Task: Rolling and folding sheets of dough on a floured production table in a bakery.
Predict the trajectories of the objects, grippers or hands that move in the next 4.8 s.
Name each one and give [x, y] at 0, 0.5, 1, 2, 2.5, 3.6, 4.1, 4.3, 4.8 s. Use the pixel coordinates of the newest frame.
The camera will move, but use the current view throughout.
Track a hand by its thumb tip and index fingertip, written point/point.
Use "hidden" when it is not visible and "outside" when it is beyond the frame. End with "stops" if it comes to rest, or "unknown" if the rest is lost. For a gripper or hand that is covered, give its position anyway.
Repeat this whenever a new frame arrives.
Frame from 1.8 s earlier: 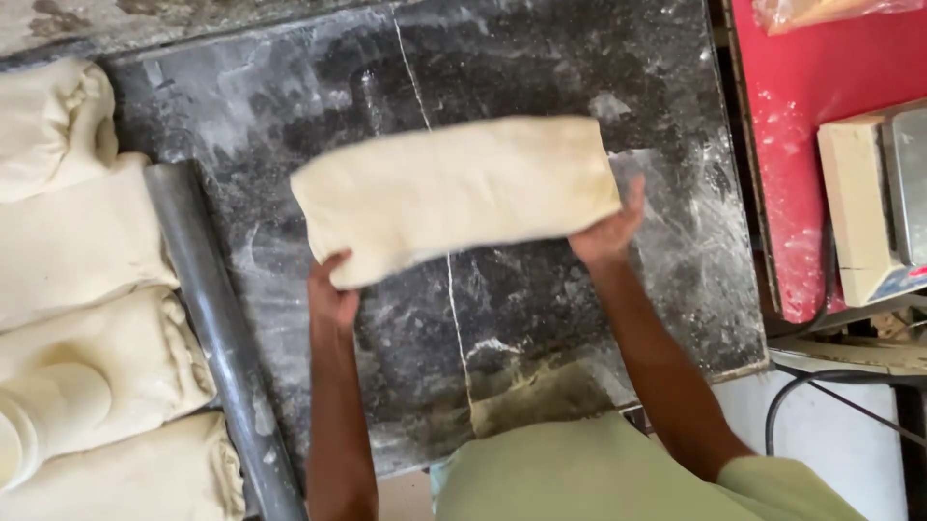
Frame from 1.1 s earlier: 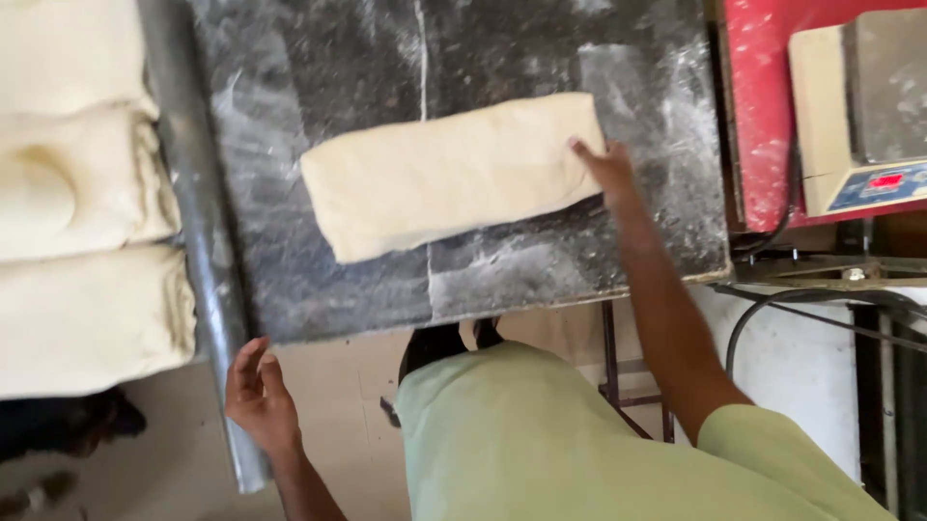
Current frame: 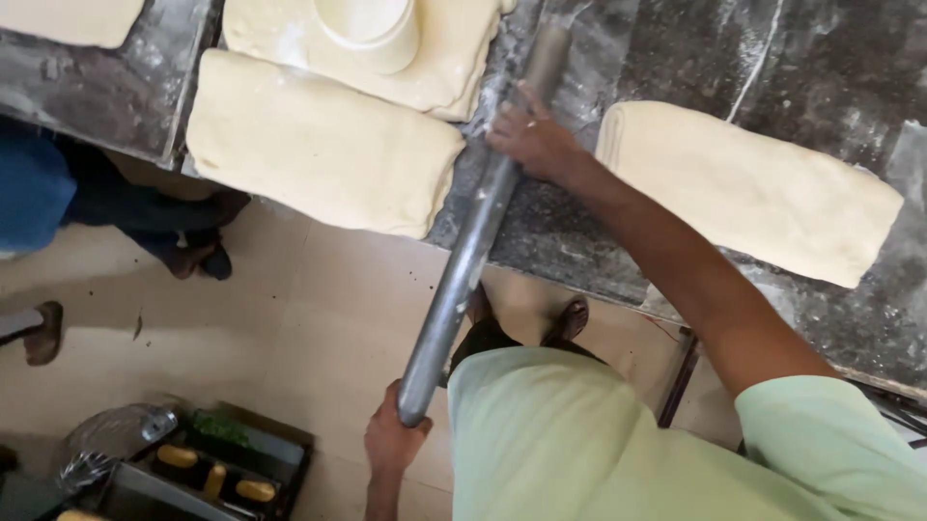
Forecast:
long metal rolling pin: [478, 239] [634, 287] [671, 142] [644, 155] [696, 240] [681, 219] [668, 177] [666, 120] [662, 136]
left hand: [425, 419]/[403, 376] [445, 297]/[453, 267] outside [504, 45]/[483, 59] [531, 164]/[519, 171] [544, 134]/[526, 142] [539, 41]/[524, 53] outside [558, 58]/[539, 46]
right hand: [512, 145]/[486, 137] [829, 296]/[864, 260] [892, 129]/[918, 133] [893, 121]/[894, 148] [867, 261]/[880, 267] [851, 242]/[859, 251] [881, 171]/[891, 173] outside [883, 178]/[899, 176]

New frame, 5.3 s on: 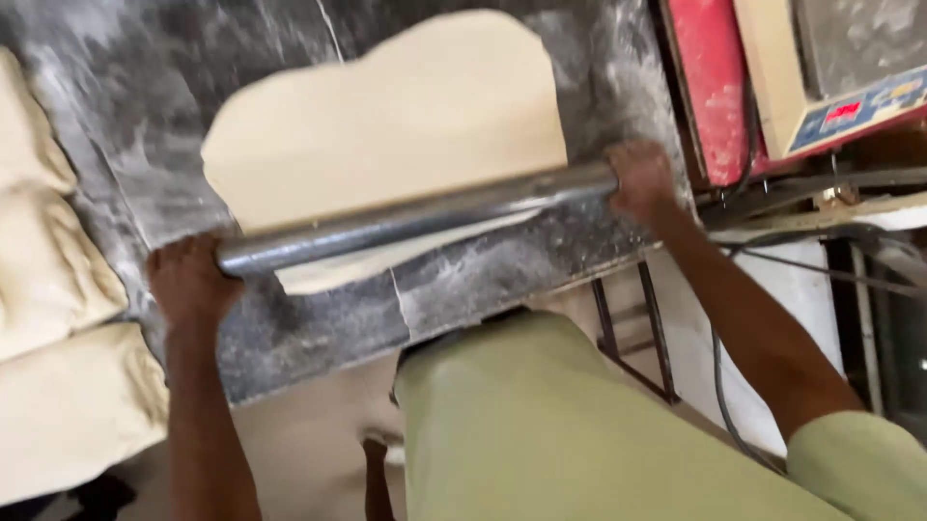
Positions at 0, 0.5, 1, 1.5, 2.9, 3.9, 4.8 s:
pale dough sheet: [385, 156] [385, 156] [385, 156] [385, 156] [385, 156] [391, 128] outside
long metal rolling pin: [413, 220] [405, 209] [377, 138] [371, 94] [381, 118] [470, 267] [470, 267]
left hand: [227, 282]/[216, 250] [202, 214]/[175, 208] [137, 126]/[148, 142] [133, 62]/[139, 72] [145, 144]/[140, 158] [273, 267]/[258, 264] [77, 47]/outside
right hand: [617, 210]/[611, 167] [571, 104]/[592, 89] [584, 8]/[602, 8] unknown

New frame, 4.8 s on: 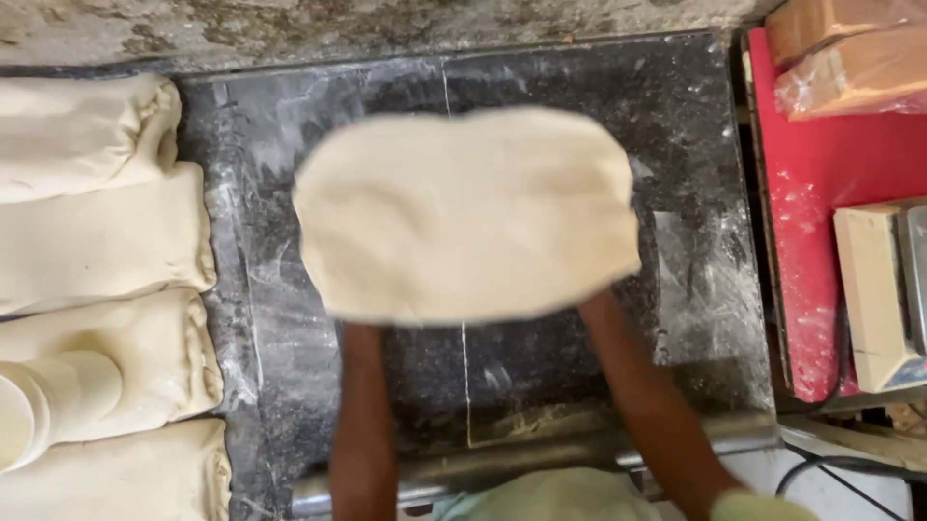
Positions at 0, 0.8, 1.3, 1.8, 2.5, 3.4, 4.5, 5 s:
pale dough sheet: [466, 214] [431, 194] [431, 194] [431, 194] [431, 194] [430, 175] [468, 338] [468, 338]
long metal rolling pin: [539, 463] [539, 463] [539, 463] [539, 463] [539, 463] [539, 463] [556, 404] [392, 378]
left hand: [264, 231]/[286, 193] outside outside outside [327, 364]/[324, 346] [328, 249]/[311, 228] outside outside
right hand: [613, 180]/[576, 170] [480, 385]/[474, 369] [112, 403]/[98, 399] [417, 321]/[412, 310] [534, 352]/[542, 331] [553, 218]/[563, 197] [598, 338]/[561, 324] [333, 360]/[327, 342]

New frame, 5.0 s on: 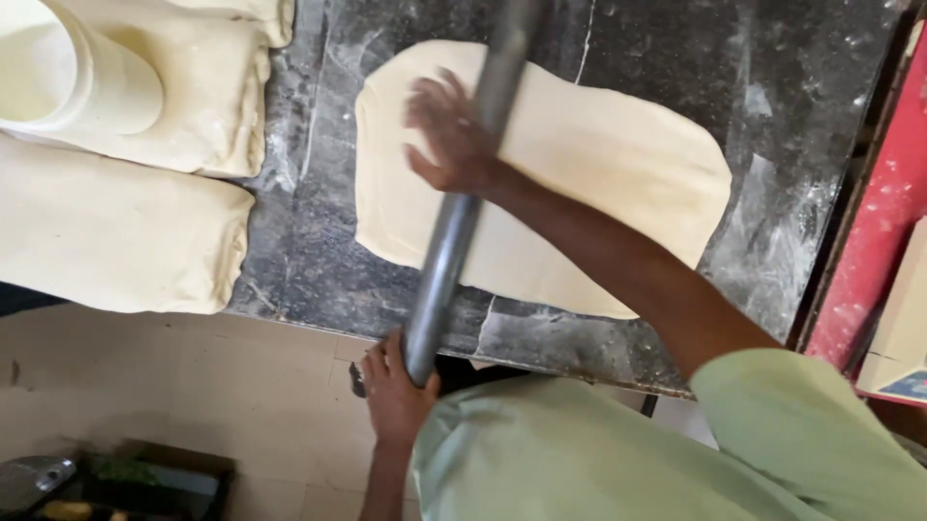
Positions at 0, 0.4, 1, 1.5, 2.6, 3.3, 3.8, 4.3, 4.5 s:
long metal rolling pin: [466, 188] [454, 143] [391, 149] [548, 188] [712, 227] [585, 160] [475, 149] [611, 154] [639, 157]
left hand: [435, 382]/[400, 333] [404, 364]/[370, 315] [368, 338]/[328, 299] [581, 239]/[589, 235] [802, 243]/[790, 242] [358, 230]/[352, 212] [339, 259]/[324, 245] [400, 347]/[400, 336] [393, 358]/[396, 348]
right hand: [415, 148]/[419, 123] [408, 153]/[414, 133] [347, 154]/[345, 105] [722, 333]/[741, 322] [724, 371]/[753, 358] [555, 175]/[554, 130] [409, 152]/[412, 118] [605, 169]/[641, 152] [606, 175]/[645, 160]

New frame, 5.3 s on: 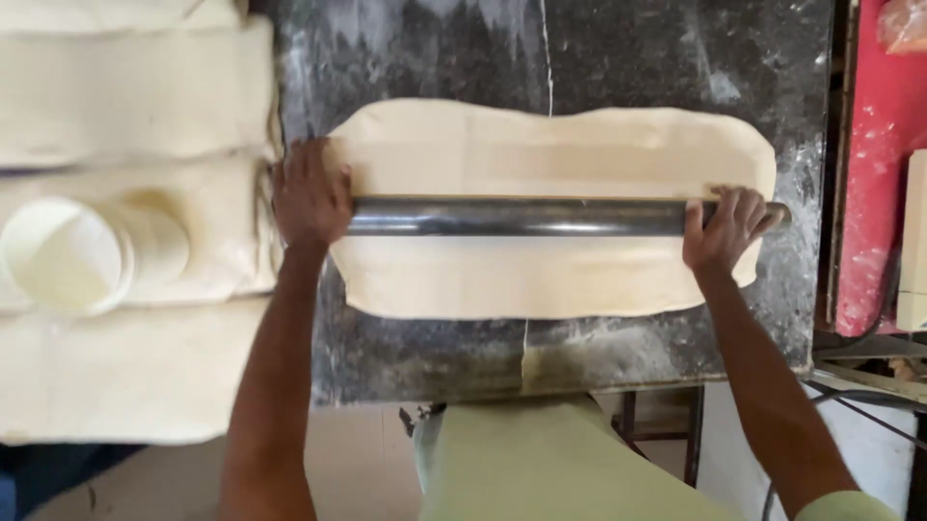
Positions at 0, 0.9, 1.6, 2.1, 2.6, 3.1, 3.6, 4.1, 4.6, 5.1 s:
long metal rolling pin: [536, 217] [513, 177] [494, 277] [523, 199] [539, 124] [517, 208] [494, 284] [494, 207] [487, 185] [463, 275]
left hand: [334, 166]/[319, 144] [327, 156]/[316, 136] [348, 326]/[338, 290] [378, 177]/[363, 170] [376, 7]/[369, 10] [426, 200]/[394, 172] [345, 298]/[321, 258] [316, 154]/[305, 151] [297, 156]/[297, 156] [288, 241]/[286, 258]
right hand: [691, 200]/[718, 190] [675, 173]/[704, 145] [702, 272]/[713, 233] [744, 181]/[755, 179] [796, 43]/[811, 38] [725, 246]/[746, 220] [689, 305]/[720, 264] [691, 168]/[699, 159] [674, 167]/[683, 165] [661, 216]/[681, 213]

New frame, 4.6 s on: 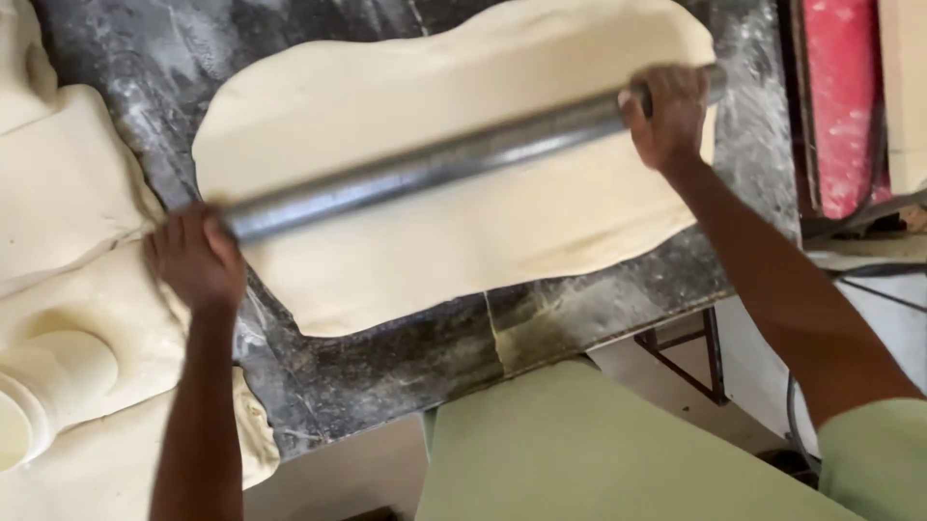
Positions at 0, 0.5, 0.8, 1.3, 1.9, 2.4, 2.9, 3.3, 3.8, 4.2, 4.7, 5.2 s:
pale dough sheet: [452, 162] [452, 162] [452, 162] [452, 162] [452, 162] [452, 162] [452, 162] [442, 156] [440, 160] [473, 181] stops
long metal rolling pin: [442, 162] [447, 261] [447, 201] [420, 122] [478, 300] [493, 315] [531, 325] [531, 325] [531, 325] [493, 335] [499, 261] [507, 192]
left hand: [207, 226]/[215, 218] [237, 310]/[249, 319] [209, 250]/[209, 246] [188, 170]/[190, 192] [326, 401]/[307, 368] [300, 149]/[246, 88] [409, 80]/[373, 37] [652, 12]/outside outside [459, 346]/[466, 313] [400, 335]/[358, 320] [322, 181]/[304, 179]
right hand: [633, 94]/[644, 88] [632, 153]/[656, 141] [634, 88]/[648, 73] [620, 18]/[647, 27] [682, 267]/[675, 228] [676, 294]/[657, 251] [661, 248]/[705, 202] [665, 176]/[667, 171] [660, 224]/[657, 231] [680, 316]/[696, 264] [712, 236]/[736, 182] [739, 76]/[752, 69]

